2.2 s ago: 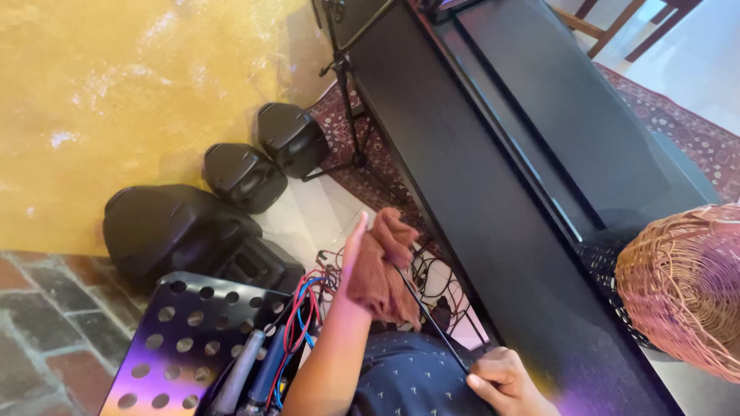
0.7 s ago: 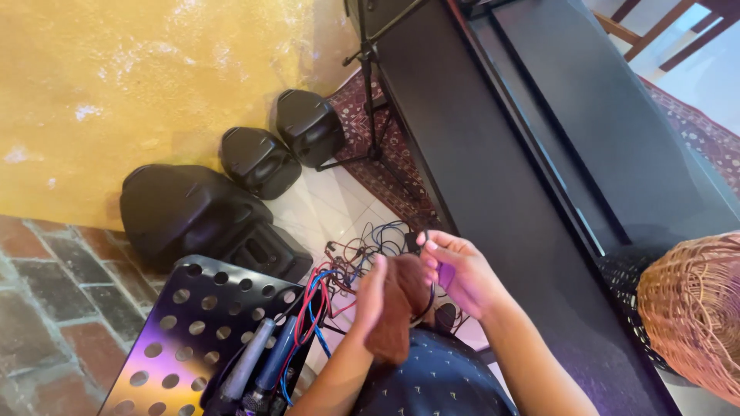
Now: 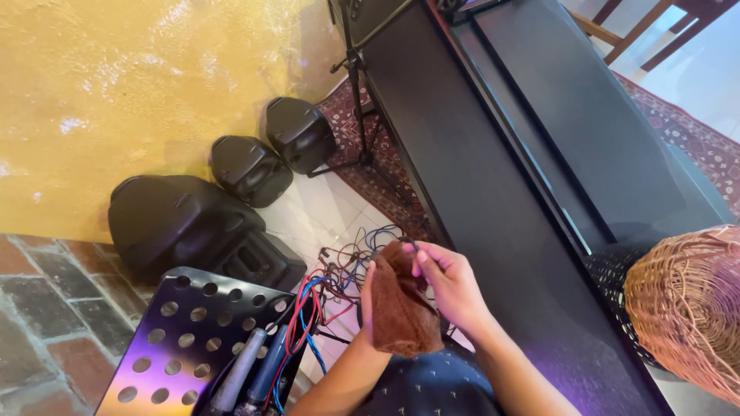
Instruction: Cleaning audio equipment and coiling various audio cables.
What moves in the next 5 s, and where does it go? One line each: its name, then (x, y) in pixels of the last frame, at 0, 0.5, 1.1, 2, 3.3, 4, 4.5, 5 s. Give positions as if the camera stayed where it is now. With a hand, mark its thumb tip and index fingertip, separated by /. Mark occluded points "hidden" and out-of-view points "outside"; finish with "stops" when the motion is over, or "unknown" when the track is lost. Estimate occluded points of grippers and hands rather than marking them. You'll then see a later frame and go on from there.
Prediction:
brown cleaning cloth: (401, 303) (392, 287) (365, 270) (416, 276) (428, 260) (408, 260) (397, 269) (383, 272)
black power adapter with cable: (419, 277) (416, 279) (411, 305) (429, 302) (438, 290) (428, 287) (434, 322) (421, 326)
left hand: (371, 263)/(398, 245) (377, 235)/(404, 236) (348, 216)/(368, 218) (405, 249)/(417, 232) (415, 256)/(424, 238) (387, 242)/(399, 224) (369, 227)/(388, 213) (359, 228)/(374, 210)
right hand: (419, 254)/(405, 252) (412, 284)/(418, 280) (441, 347)/(445, 351) (425, 270)/(418, 253) (443, 292)/(434, 277) (413, 307)/(432, 258) (431, 335)/(443, 336) (435, 345)/(457, 353)

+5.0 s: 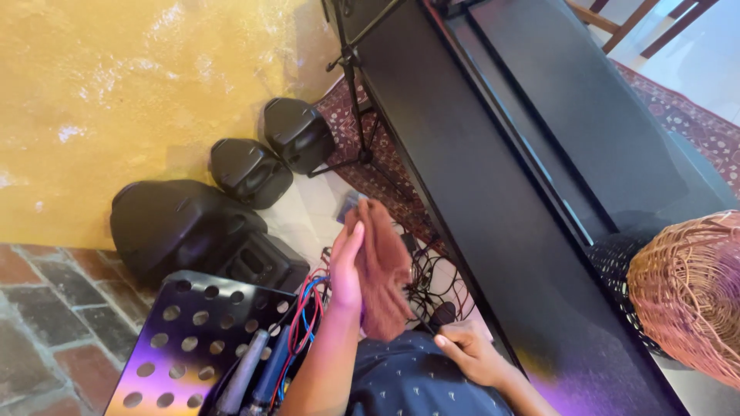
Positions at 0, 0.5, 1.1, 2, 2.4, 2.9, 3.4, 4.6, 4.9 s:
brown cleaning cloth: (380, 268) (422, 302) (395, 292) (410, 202) (400, 248) (388, 225) (408, 224) (390, 248) (359, 212)
black power adapter with cable: (421, 321) (403, 238) (440, 236) (414, 283) (416, 254) (409, 265) (420, 276) (392, 205) (381, 279)
left hand: (355, 225)/(370, 207) (420, 289)/(428, 272) (377, 257)/(399, 246) (409, 240)/(400, 195) (418, 295)/(400, 235) (387, 262)/(388, 215) (402, 266)/(398, 218) (394, 295)/(395, 249) (361, 246)/(350, 199)
right hand: (436, 340)/(458, 347) (458, 226)/(402, 241) (462, 219)/(420, 227) (425, 256)/(413, 230) (426, 242)/(412, 217) (413, 248)/(392, 241) (412, 253)/(408, 235) (417, 219)/(389, 204) (390, 245)/(376, 227)

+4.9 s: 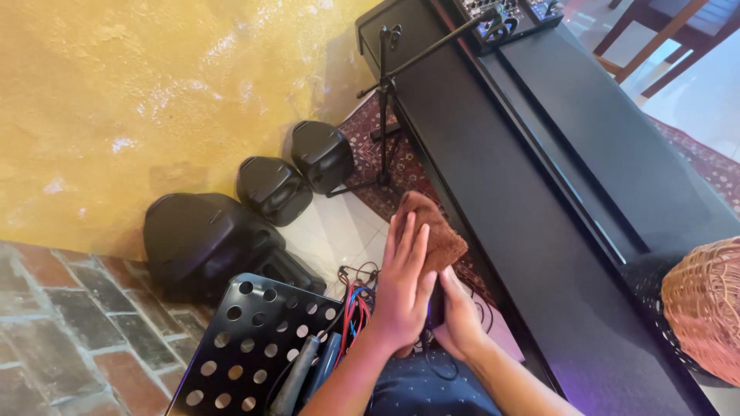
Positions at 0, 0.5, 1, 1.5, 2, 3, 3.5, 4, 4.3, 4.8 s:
brown cleaning cloth: (432, 235) (440, 264) (435, 312) (445, 327) (452, 296) (463, 281) (478, 294) (476, 303) (465, 294) (468, 305)
black power adapter with cable: (435, 303) (443, 240) (479, 309) (507, 326) (508, 320) (492, 323) (507, 337) (512, 352) (490, 324) (481, 328)
left hand: (434, 268)/(423, 222) (443, 295)/(430, 251) (404, 271)/(421, 253) (465, 283)/(476, 272) (466, 276)/(464, 271) (432, 260)/(466, 231) (473, 283)/(471, 254) (474, 285)/(478, 265) (454, 271)/(458, 251) (455, 279)/(461, 259)
right hand: (445, 269)/(428, 251) (440, 274)/(429, 255) (483, 329)/(455, 262) (480, 319)/(466, 307) (486, 315)/(478, 298) (475, 319)/(464, 285) (487, 285)/(476, 314) (479, 296)/(474, 310) (474, 322)/(469, 300) (462, 338)/(452, 295)

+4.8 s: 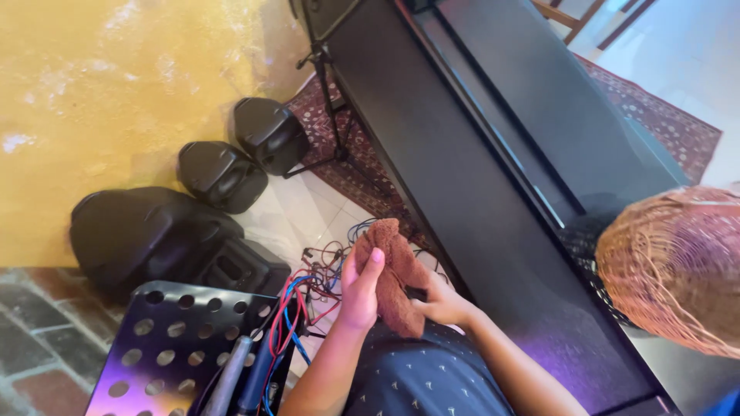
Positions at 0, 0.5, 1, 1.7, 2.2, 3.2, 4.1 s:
black power adapter with cable: (416, 295) (401, 278) (414, 279) (419, 286) (423, 292) (394, 249) (368, 235)
left hand: (378, 251)/(387, 229) (371, 247)/(376, 229) (360, 240)/(368, 222) (377, 249)/(381, 230) (375, 252)/(380, 232) (399, 261)/(396, 245) (374, 261)/(379, 249)
right hand: (405, 305)/(395, 264) (402, 285)/(391, 268) (421, 285)/(429, 292) (416, 286)/(412, 304) (427, 292)/(435, 298) (413, 282)/(408, 288) (413, 282)/(401, 277)

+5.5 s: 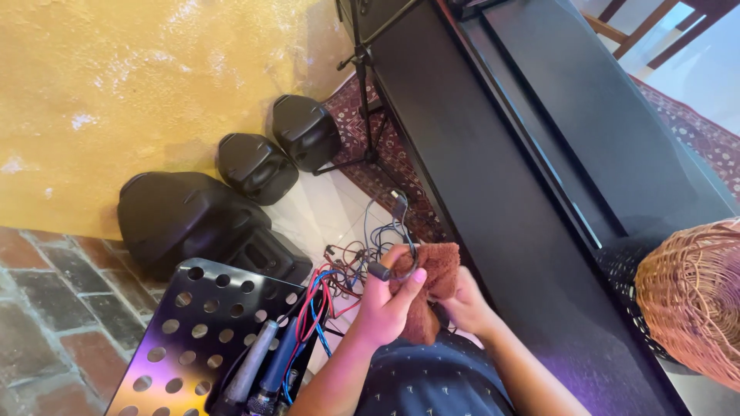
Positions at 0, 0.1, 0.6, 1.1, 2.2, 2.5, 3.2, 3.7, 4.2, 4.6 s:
brown cleaning cloth: (428, 283) (427, 281) (410, 274) (425, 268) (434, 302) (432, 304) (419, 307) (413, 318) (411, 301) (414, 311)
black power adapter with cable: (388, 266) (388, 267) (363, 258) (389, 263) (422, 259) (421, 262) (425, 269) (421, 266) (441, 254) (429, 258)
left hand: (422, 273)/(422, 256) (422, 273)/(421, 253) (392, 258)/(389, 234) (428, 271)/(417, 250) (437, 293)/(435, 268) (433, 300)/(430, 276) (424, 295)/(419, 274) (414, 297)/(424, 285) (415, 280)/(416, 274) (412, 293)/(421, 280)
right hand: (428, 290)/(419, 281) (430, 291)/(423, 269) (430, 299)/(429, 305) (438, 299)/(460, 274) (467, 264)/(457, 232) (465, 252)/(454, 230) (437, 287)/(422, 251) (435, 267)/(430, 272) (458, 277)/(437, 246) (463, 245)/(455, 219)

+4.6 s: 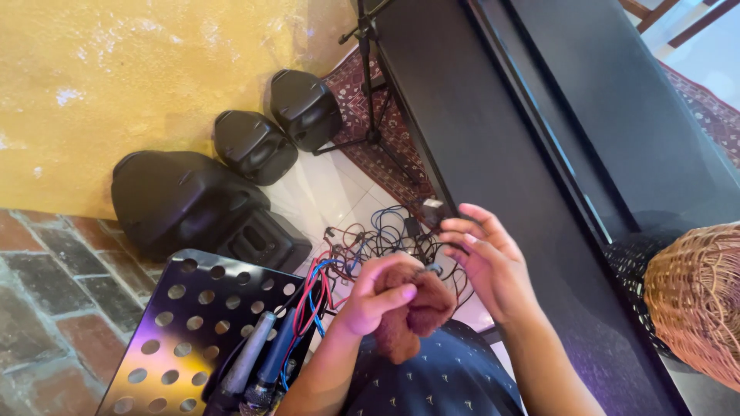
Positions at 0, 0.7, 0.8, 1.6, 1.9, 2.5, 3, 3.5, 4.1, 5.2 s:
brown cleaning cloth: (416, 310) (410, 294) (412, 294) (410, 299) (409, 305) (412, 287) (414, 296) (398, 275) (399, 283) (422, 276)
black power adapter with cable: (432, 254) (410, 231) (408, 234) (407, 240) (386, 243) (395, 246) (419, 263) (403, 235) (426, 295) (409, 271)
left hand: (414, 291)/(424, 277) (408, 270)/(411, 246) (405, 264)/(411, 246) (406, 272)/(410, 252) (395, 270)/(401, 248) (417, 268)/(409, 247) (430, 280)/(419, 264) (366, 241)/(384, 225) (397, 251)/(398, 232) (433, 278)/(422, 267)
right hand: (469, 240)/(461, 212) (422, 295)/(420, 255) (418, 297)/(419, 253) (420, 307)/(419, 306) (425, 313)/(418, 307) (421, 321)/(412, 306) (422, 269)/(411, 264) (436, 267)/(419, 242) (408, 291)/(420, 287) (432, 292)/(424, 301)

